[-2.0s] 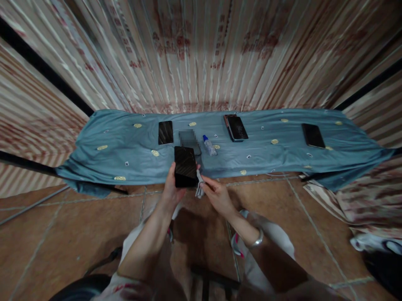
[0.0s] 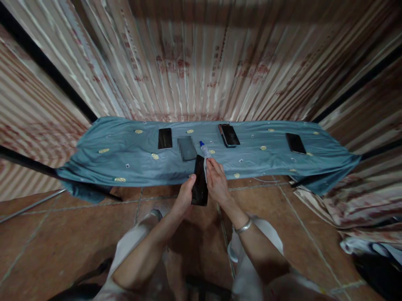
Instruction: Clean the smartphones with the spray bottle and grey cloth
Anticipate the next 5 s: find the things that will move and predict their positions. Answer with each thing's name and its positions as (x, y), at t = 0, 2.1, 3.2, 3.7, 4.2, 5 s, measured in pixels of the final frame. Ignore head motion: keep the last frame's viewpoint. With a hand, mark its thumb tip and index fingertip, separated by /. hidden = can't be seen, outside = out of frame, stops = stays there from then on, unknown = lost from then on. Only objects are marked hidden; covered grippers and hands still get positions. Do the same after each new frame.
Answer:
teal-backed smartphone: (200, 181) outside outside (197, 292) (198, 290) outside
grey cleaning cloth: (205, 169) (205, 275) (220, 260) (214, 284) outside outside
left hand: (198, 174)/(203, 175) outside/(214, 293) outside/(219, 298) outside/(190, 266) outside/(202, 265) outside/(209, 292)
right hand: (209, 171)/(204, 159) (209, 294)/(195, 278) (224, 259)/(211, 247) (215, 278)/(201, 268) outside/(206, 294) (233, 298)/(224, 294)

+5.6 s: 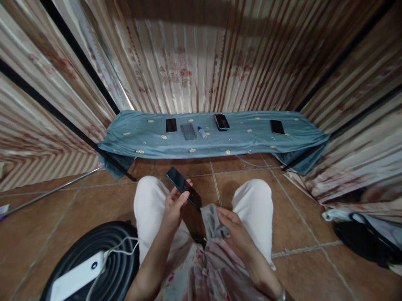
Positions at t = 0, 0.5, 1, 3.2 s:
teal-backed smartphone: (184, 187) (192, 194) (198, 203) (194, 196)
grey cleaning cloth: (213, 221) (192, 201) (202, 181) (211, 230)
left hand: (189, 191)/(188, 181) (183, 188)/(203, 190) (189, 197)/(199, 190) (182, 186)/(197, 182)
right hand: (217, 210)/(210, 209) (191, 227)/(185, 204) (197, 200)/(199, 177) (212, 211)/(207, 214)

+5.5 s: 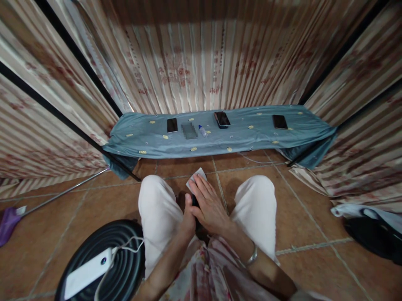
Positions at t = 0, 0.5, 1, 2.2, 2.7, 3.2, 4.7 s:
teal-backed smartphone: (196, 203) (198, 199) hidden (192, 192) (195, 199) (198, 200) (194, 196)
grey cleaning cloth: (196, 180) (198, 191) (202, 177) (195, 197) (194, 176) (201, 178) (194, 187)
right hand: (190, 205)/(188, 181) (187, 224)/(188, 197) (199, 194)/(200, 172) (189, 227)/(187, 201) (194, 198)/(187, 177) (199, 193)/(201, 173) (192, 210)/(188, 189)

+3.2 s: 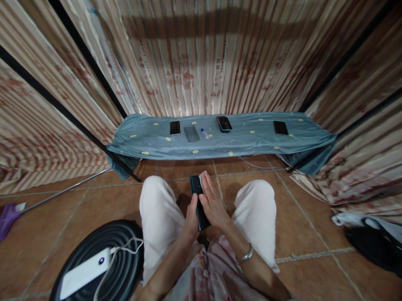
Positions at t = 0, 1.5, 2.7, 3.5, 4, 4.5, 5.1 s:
teal-backed smartphone: (199, 202) (195, 198) hidden (194, 202) (198, 200) (209, 197) (196, 197)
grey cleaning cloth: (203, 180) (196, 189) (205, 184) (203, 190) (212, 197) (221, 196) (202, 206)
left hand: (196, 192)/(205, 190) (184, 190)/(200, 186) unknown
right hand: (200, 195)/(203, 175) (193, 212)/(190, 190) (203, 193)/(201, 176) (204, 196)/(201, 184) (209, 205)/(208, 189) (215, 202)/(214, 190) (205, 216)/(202, 197)

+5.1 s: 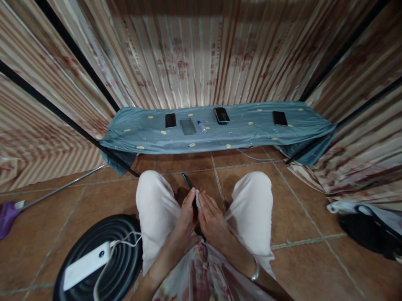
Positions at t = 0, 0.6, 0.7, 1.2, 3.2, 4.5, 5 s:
teal-backed smartphone: (192, 191) (189, 193) (192, 193) (195, 201) (191, 189) (192, 192) (194, 200)
grey cleaning cloth: (198, 199) (189, 208) (191, 201) (191, 176) (203, 212) (187, 204) (196, 178)
left hand: (195, 187)/(201, 190) (177, 186)/(195, 186) (179, 187)/(198, 190) (189, 190)/(199, 185) (192, 188)/(184, 173) (181, 187)/(196, 185) unknown
right hand: (201, 209)/(198, 190) (194, 224)/(184, 207) (195, 216)/(186, 199) (195, 190)/(187, 173) (201, 199)/(197, 203) (185, 230)/(181, 204) (193, 200)/(192, 176)

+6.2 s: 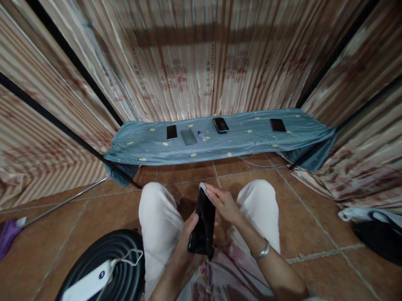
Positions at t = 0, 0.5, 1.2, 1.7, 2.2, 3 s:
teal-backed smartphone: (203, 221) (198, 217) hidden hidden (194, 212) (200, 221)
grey cleaning cloth: (205, 189) (220, 194) (191, 207) (190, 220) (189, 236) (197, 190)
left hand: (200, 213)/(210, 208) (186, 210)/(206, 207) unknown
right hand: (207, 191)/(199, 183) (219, 188)/(215, 184) (201, 212)/(190, 204) (195, 238)/(183, 227) (199, 237)/(185, 231) (202, 191)/(193, 184)

